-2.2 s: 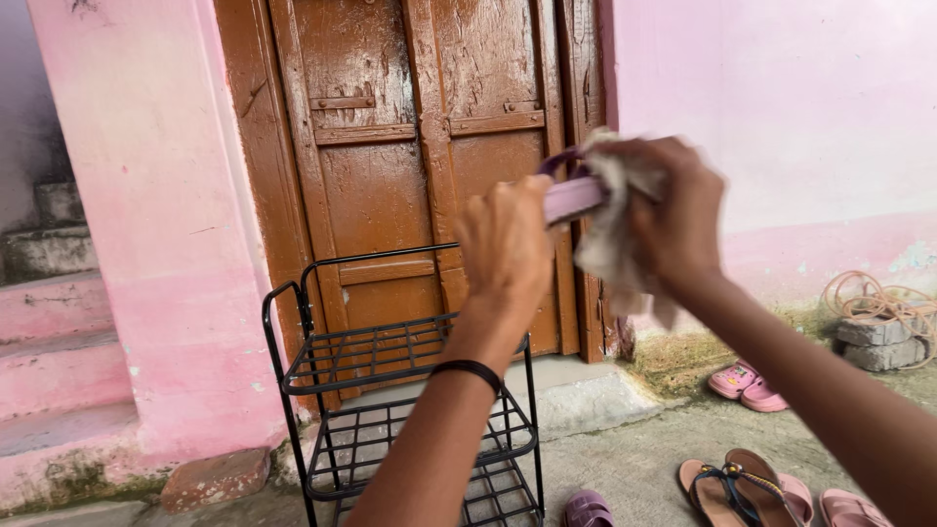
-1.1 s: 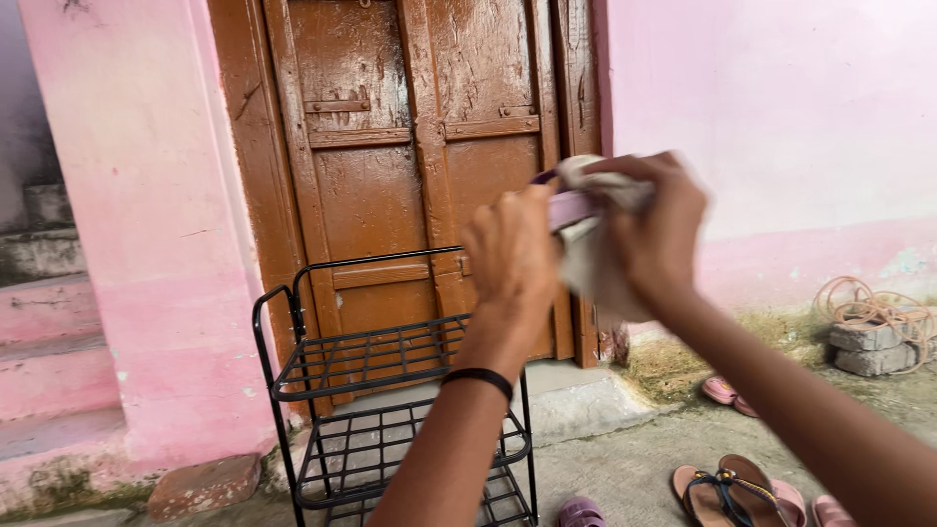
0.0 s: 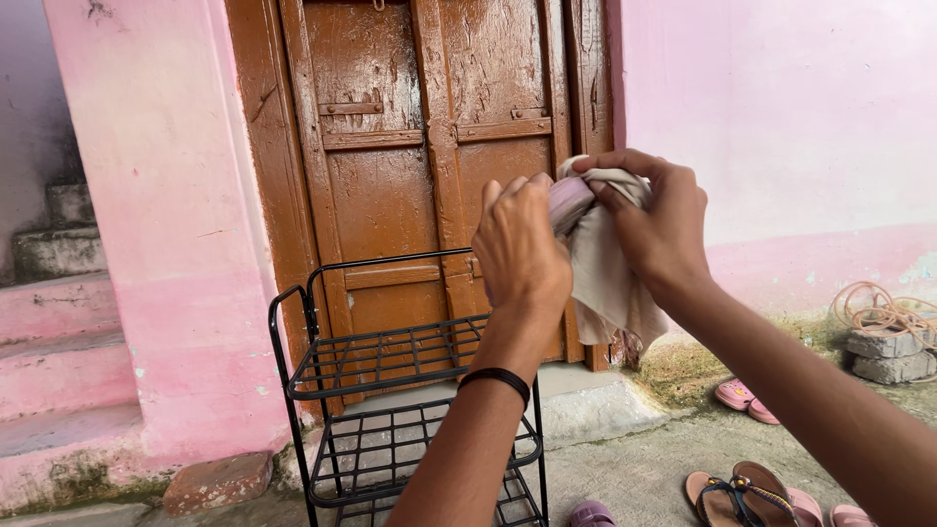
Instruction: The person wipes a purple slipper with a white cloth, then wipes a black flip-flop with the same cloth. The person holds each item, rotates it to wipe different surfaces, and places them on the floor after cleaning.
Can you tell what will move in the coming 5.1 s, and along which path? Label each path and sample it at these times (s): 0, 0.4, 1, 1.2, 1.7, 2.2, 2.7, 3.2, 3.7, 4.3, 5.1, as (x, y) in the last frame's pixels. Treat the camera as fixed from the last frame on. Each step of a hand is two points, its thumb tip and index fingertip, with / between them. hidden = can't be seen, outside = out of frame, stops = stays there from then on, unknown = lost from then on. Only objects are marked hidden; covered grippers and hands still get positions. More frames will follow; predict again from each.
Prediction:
purple slipper: (564, 208) (533, 229) (528, 258) (517, 266) (514, 258) (558, 228) (519, 257) (526, 253) (537, 254) (535, 255) (546, 234)
white cloth: (608, 256) (592, 258) (627, 248) (612, 233) (621, 237) (681, 235) (596, 264) (607, 234) (633, 242) (617, 240) (618, 270)
left hand: (536, 232)/(543, 204) (531, 222)/(542, 182) (568, 240)/(544, 188) (539, 240)/(537, 201) (565, 231)/(557, 192) (549, 254)/(559, 200) (521, 253)/(530, 228) (534, 244)/(538, 229) (539, 253)/(548, 232) (533, 255)/(541, 228) (551, 244)/(561, 125)
right hand: (591, 183)/(580, 169) (572, 232)/(565, 176) (601, 194)/(590, 164) (584, 200)/(559, 169) (594, 197)/(576, 167) (654, 187)/(647, 145) (569, 206)/(553, 191) (605, 213)/(581, 197) (645, 198)/(635, 172) (629, 192)/(616, 170) (620, 208)/(607, 178)

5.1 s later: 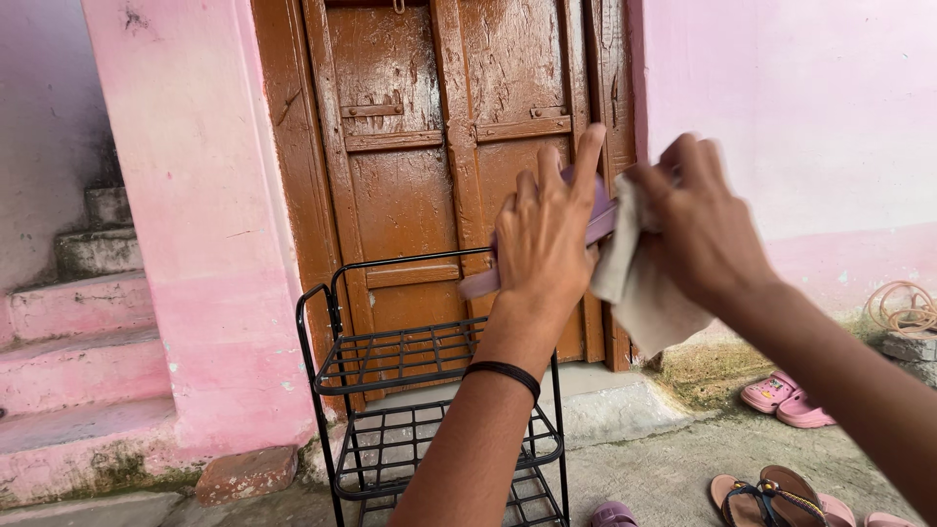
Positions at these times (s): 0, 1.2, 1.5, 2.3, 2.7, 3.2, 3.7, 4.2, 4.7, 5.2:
purple slipper: (571, 234) (610, 200) (585, 206) (608, 206) (625, 213) (629, 228) (611, 218) (583, 234) (568, 245) (591, 200)
white cloth: (644, 271) (660, 225) (619, 239) (646, 246) (642, 253) (669, 269) (650, 269) (656, 262) (660, 275) (692, 249)
left hand: (576, 244)/(587, 126) (581, 245)/(578, 169) (552, 245)/(551, 203) (575, 236)/(577, 192) (590, 261)/(596, 226) (594, 243)/(606, 210) (596, 239)/(598, 194) (588, 227)/(607, 188) (587, 237)/(602, 189) (568, 261)/(567, 145)
right hand: (646, 208)/(633, 178) (665, 193)/(666, 168) (603, 208)/(596, 183) (632, 189)/(623, 171) (605, 184)/(594, 169) (657, 181)/(651, 171) (649, 180)/(640, 171) (646, 175)/(634, 172) (625, 225)/(627, 191) (680, 199)/(699, 165)

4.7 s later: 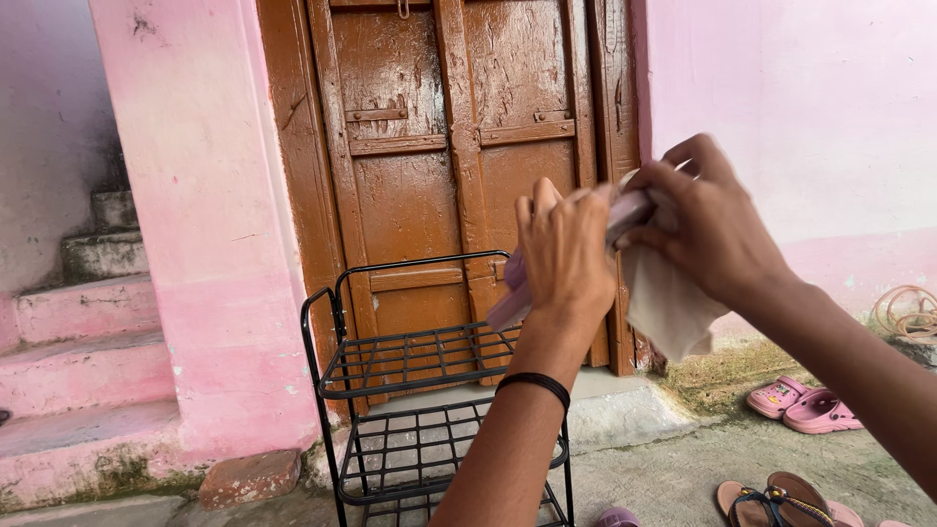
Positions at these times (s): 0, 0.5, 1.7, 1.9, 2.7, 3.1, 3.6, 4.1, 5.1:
purple slipper: (574, 249) (597, 204) (561, 241) (573, 235) (609, 207) (603, 212) (605, 210) (614, 208) (572, 224)
white cloth: (666, 278) (698, 253) (646, 264) (652, 266) (675, 239) (655, 248) (653, 246) (711, 234) (624, 258)
left hand: (593, 240)/(608, 193) (574, 265)/(573, 149) (558, 263)/(556, 202) (566, 250)/(582, 187) (585, 235)/(578, 213) (543, 226)/(554, 215) (561, 222)/(566, 213) (555, 229)/(569, 209) (552, 229)/(558, 198)
right hand: (631, 228)/(633, 194) (685, 203)/(704, 169) (617, 242)/(590, 200) (621, 238)/(617, 182) (654, 205)/(639, 177) (648, 194)/(639, 153) (666, 194)/(659, 176) (746, 170)/(735, 150) (613, 173)/(600, 161)

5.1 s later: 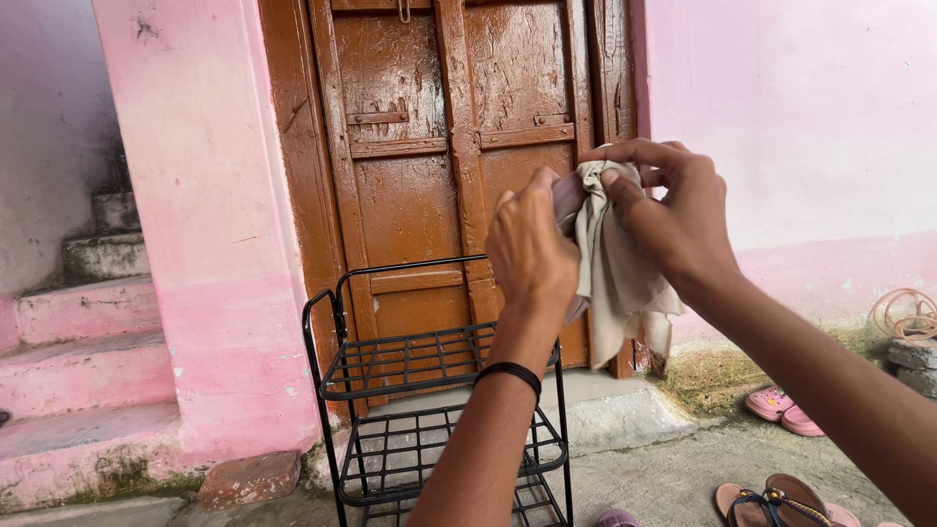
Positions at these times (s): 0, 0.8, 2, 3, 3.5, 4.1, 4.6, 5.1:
purple slipper: (568, 227) (560, 243) (503, 223) (514, 208) (576, 229) (542, 221) (533, 225) (538, 229)
white cloth: (619, 261) (648, 274) (608, 228) (541, 265) (583, 248) (559, 251) (557, 261) (614, 261)
left hand: (548, 232)/(554, 201) (587, 223)/(611, 143) (467, 216)/(508, 230) (483, 210)/(544, 212) (555, 206)/(593, 219) (510, 205)/(559, 194) (509, 220)/(552, 214) (526, 216)/(512, 228)
right hand: (607, 176)/(595, 165) (654, 223)/(646, 179) (590, 209)/(642, 138) (541, 253)/(536, 234) (586, 224)/(583, 185) (565, 232)/(549, 208) (554, 238)/(553, 212) (621, 232)/(610, 210)

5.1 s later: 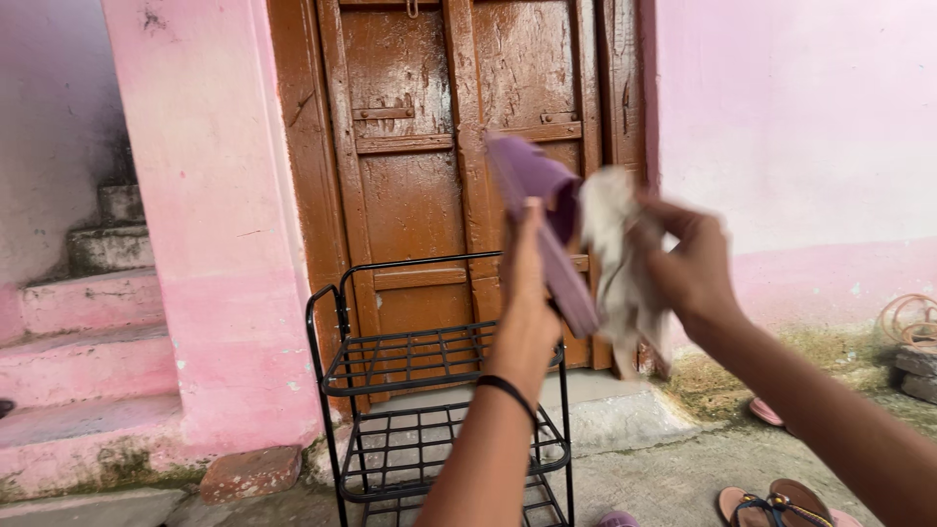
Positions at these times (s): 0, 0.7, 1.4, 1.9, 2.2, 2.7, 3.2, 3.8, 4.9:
purple slipper: (546, 227) (656, 241) (633, 239) (638, 229) (642, 259) (600, 258) (619, 259) (578, 268) (589, 253)
white cloth: (624, 261) (716, 242) (683, 239) (716, 245) (683, 244) (662, 222) (658, 203) (593, 239) (696, 185)
left hand: (534, 214)/(520, 226) (674, 241)/(638, 209) (623, 207)/(643, 226) (612, 206)/(661, 234) (630, 192)/(634, 210) (537, 196)/(609, 215) (564, 199)/(612, 226) (526, 200)/(556, 214) (616, 261)/(584, 217)
right hand: (631, 230)/(619, 208) (725, 171)/(705, 184) (682, 143)/(651, 130) (735, 129)/(681, 130) (685, 172)/(645, 174) (687, 172)/(672, 201) (669, 176)/(651, 197) (607, 215)/(605, 218) (648, 173)/(629, 129)

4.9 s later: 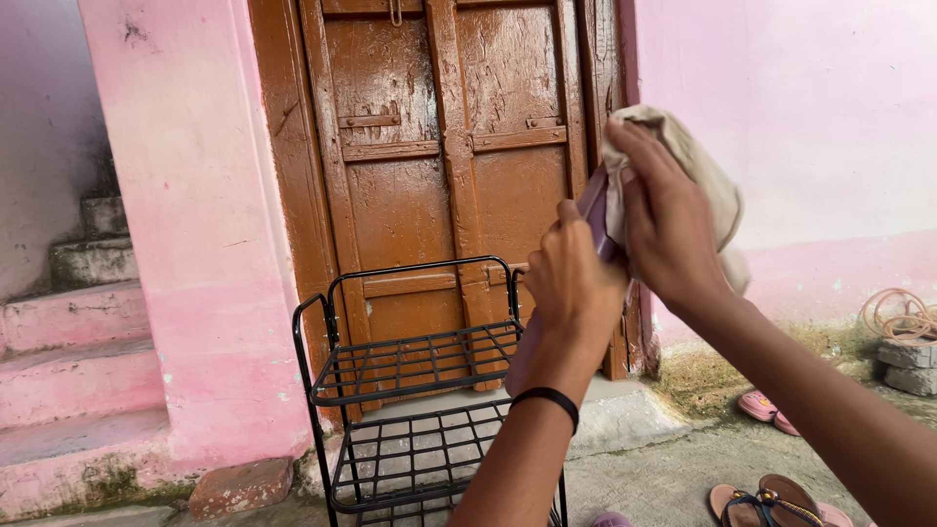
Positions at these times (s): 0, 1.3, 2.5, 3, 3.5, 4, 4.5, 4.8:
purple slipper: (578, 256) (610, 262) (548, 252) (564, 267) (596, 272) (536, 263) (564, 229) (548, 265)
white cloth: (681, 187) (702, 252) (639, 234) (595, 245) (640, 213) (583, 292) (608, 226) (610, 223)
left hand: (605, 263)/(573, 220) (634, 267)/(587, 207) (566, 251)/(526, 205) (523, 213)/(519, 221) (568, 219)/(566, 214) (448, 224)/(482, 225) (595, 198)/(496, 228) (512, 218)/(533, 243)
right hand: (634, 176)/(615, 133) (731, 173)/(711, 176) (663, 155)/(644, 155) (601, 188)/(608, 166) (651, 174)/(643, 160) (561, 258)/(586, 234) (603, 230)/(619, 187) (638, 187)/(617, 192)

